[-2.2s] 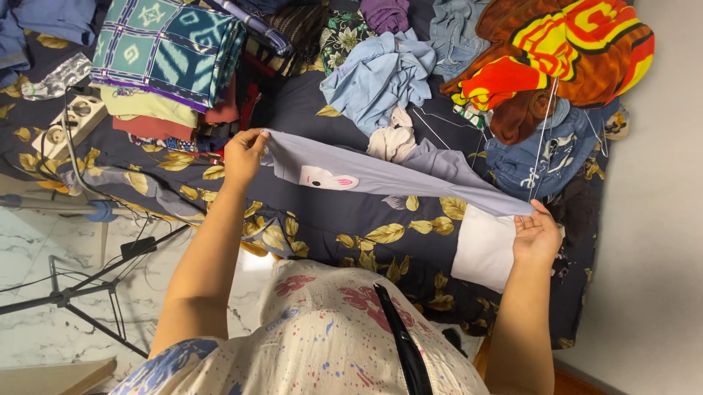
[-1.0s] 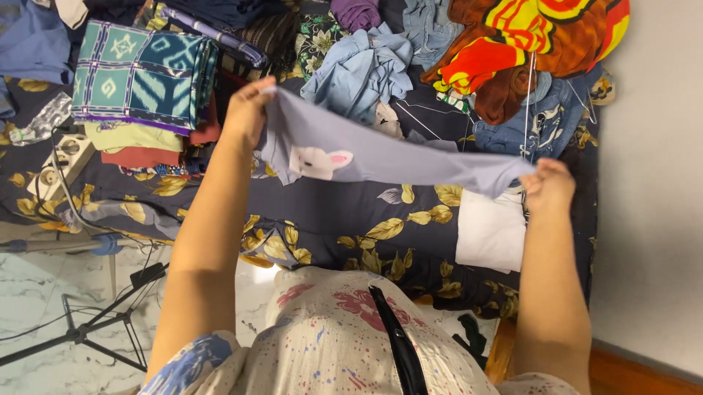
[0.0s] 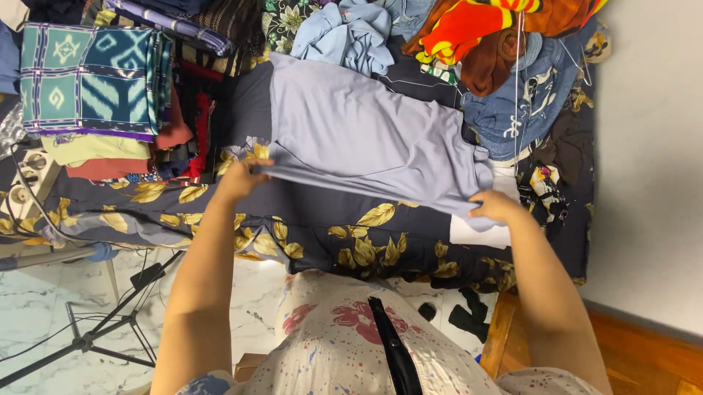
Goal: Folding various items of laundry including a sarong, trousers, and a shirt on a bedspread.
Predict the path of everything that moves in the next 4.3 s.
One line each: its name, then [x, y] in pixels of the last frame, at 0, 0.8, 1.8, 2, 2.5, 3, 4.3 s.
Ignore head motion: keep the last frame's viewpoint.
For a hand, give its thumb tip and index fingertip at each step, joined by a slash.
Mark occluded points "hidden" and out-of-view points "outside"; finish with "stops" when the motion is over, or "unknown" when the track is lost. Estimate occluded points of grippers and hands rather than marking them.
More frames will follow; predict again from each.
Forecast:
lavender shirt with bunny print: [368, 137] [437, 82] [362, 113] [360, 133] [364, 175] [376, 162] [389, 133]
left hand: [268, 181]/[271, 164] outside [273, 191]/[276, 175] [272, 202]/[274, 190] [274, 233]/[264, 222] [278, 186]/[275, 186] [196, 93]/[212, 92]
right hand: [469, 217]/[470, 200] [698, 36]/outside [463, 200]/[468, 184] [459, 225]/[461, 207] [465, 255]/[463, 248] [449, 190]/[456, 184] [585, 139]/[582, 138]

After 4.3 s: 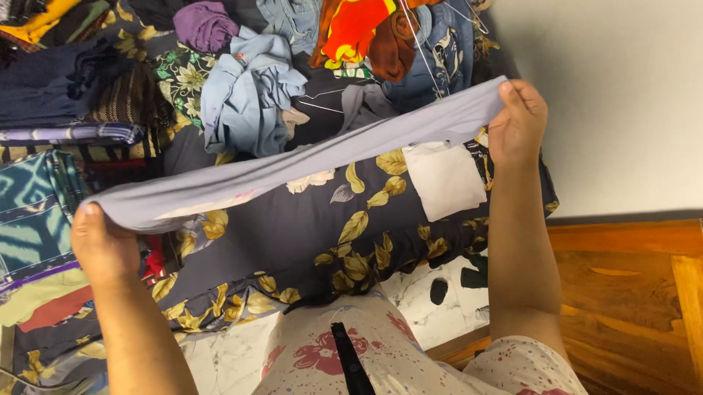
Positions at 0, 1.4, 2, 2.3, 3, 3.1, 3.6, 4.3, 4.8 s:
lavender shirt with bunny print: [308, 162] [305, 110] [312, 179] [303, 189] [303, 204] [303, 206] [297, 215] [295, 214] [305, 206]
left hand: [87, 208]/[109, 195] [59, 150]/[31, 125] [227, 264]/[215, 261] [202, 266]/[195, 270] [254, 268]/[239, 240] [272, 257]/[259, 228] [388, 212]/[380, 195] [331, 158]/[320, 157] [269, 122]/[258, 116]
right hand: [504, 87]/[500, 87] [546, 53]/[545, 42] [443, 186]/[438, 178] [438, 192]/[440, 191] [412, 220]/[416, 217] [410, 222]/[415, 218] [391, 214]/[391, 203] [397, 223]/[381, 208] [397, 225]/[381, 212]

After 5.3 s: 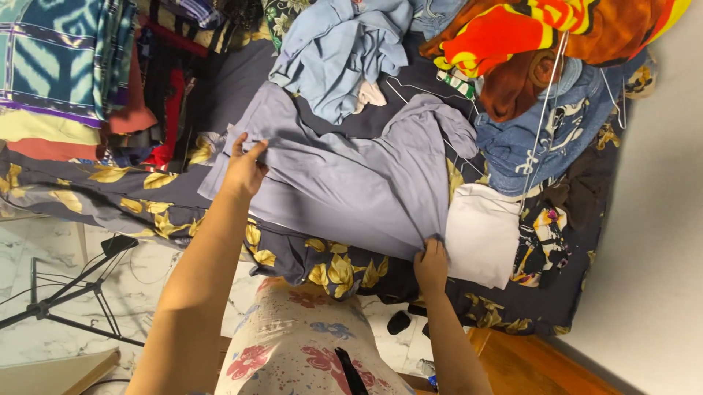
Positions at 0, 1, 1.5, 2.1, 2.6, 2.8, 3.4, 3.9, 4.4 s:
lavender shirt with bunny print: [346, 181] [343, 189] [341, 187] [335, 187] [341, 187] [337, 190] [342, 179] [330, 188] [334, 201]
left hand: [263, 143]/[247, 131] [260, 186]/[254, 186] [248, 197]/[250, 156] [231, 181]/[237, 157] [248, 161]/[239, 137] [257, 124]/[246, 109] [255, 97]/[257, 92] [226, 134]/[221, 130] [250, 163]/[248, 143]
right hand: [421, 250]/[426, 242] [410, 252]/[411, 246] [414, 255]/[416, 249] [411, 259]/[412, 251] [419, 233]/[417, 221] [420, 166]/[418, 153] [456, 137]/[454, 132] [459, 194]/[467, 184] [395, 222]/[404, 210]

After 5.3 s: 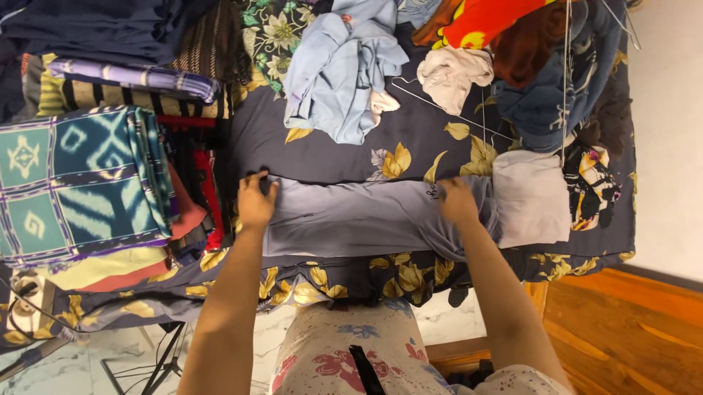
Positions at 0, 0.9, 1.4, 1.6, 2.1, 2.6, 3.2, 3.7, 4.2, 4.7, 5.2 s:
lavender shirt with bunny print: [368, 217] [364, 209] [365, 211] [365, 212] [357, 208] [362, 207] [394, 199] [389, 209] [399, 231] [406, 242] [395, 231]
left hand: [276, 184]/[263, 171] [268, 169]/[259, 173] [264, 167]/[254, 167] [267, 166]/[258, 170] [227, 164]/[225, 169] [291, 190]/[285, 172] [288, 168]/[285, 164] [457, 233]/[461, 217] [522, 216]/[513, 214] [495, 218]/[491, 216] [454, 185]/[457, 185]
right hand: [439, 194]/[440, 181] [429, 203]/[442, 177] [428, 205]/[442, 177] [428, 205]/[441, 177] [429, 204]/[442, 176] [430, 201]/[438, 178] [502, 160]/[502, 156] [507, 233]/[503, 217] [515, 265]/[517, 248] [506, 221]/[515, 209] [523, 230]/[517, 215]

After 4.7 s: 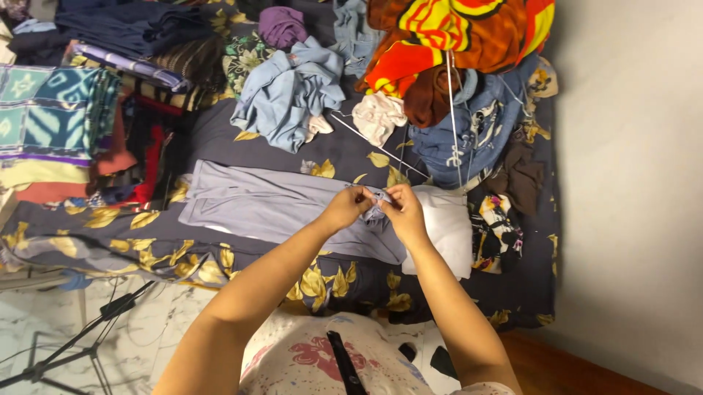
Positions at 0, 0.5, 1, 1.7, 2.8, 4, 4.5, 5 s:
lavender shirt with bunny print: [294, 208] [289, 200] [285, 200] [288, 200] [304, 206] [299, 211] [313, 215] [308, 214]
left hand: [373, 202]/[373, 203] [349, 177]/[354, 179] [354, 207]/[356, 204] [319, 182]/[332, 186] [195, 200]/[194, 201] [209, 196]/[205, 211] [230, 203]/[223, 189] [219, 198]/[215, 182]
right hand: [380, 203]/[386, 193] [392, 212]/[384, 195] [391, 208]/[386, 188] [378, 208]/[374, 197] [380, 237]/[383, 214] [385, 235]/[386, 221] [399, 202]/[405, 198] [400, 206]/[404, 201]

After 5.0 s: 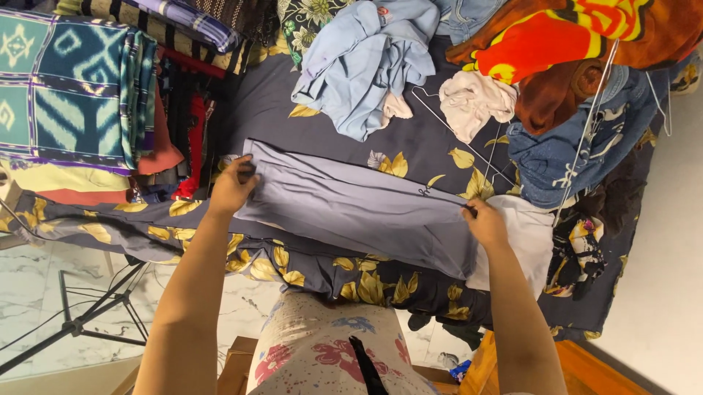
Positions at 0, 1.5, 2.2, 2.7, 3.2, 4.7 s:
lavender shirt with bunny print: [357, 208] [340, 196] [364, 205] [378, 199] [386, 202] [395, 201]
left hand: [258, 180]/[252, 159] [241, 152]/[222, 149] [274, 185]/[268, 159] [331, 203]/[339, 188] [327, 196]/[312, 177] [389, 151]/[390, 143]
right hand: [462, 210]/[468, 204] [361, 201]/[372, 186] [298, 204]/[307, 162] [372, 197]/[371, 197] [379, 201]/[400, 187] [358, 238]/[363, 218]

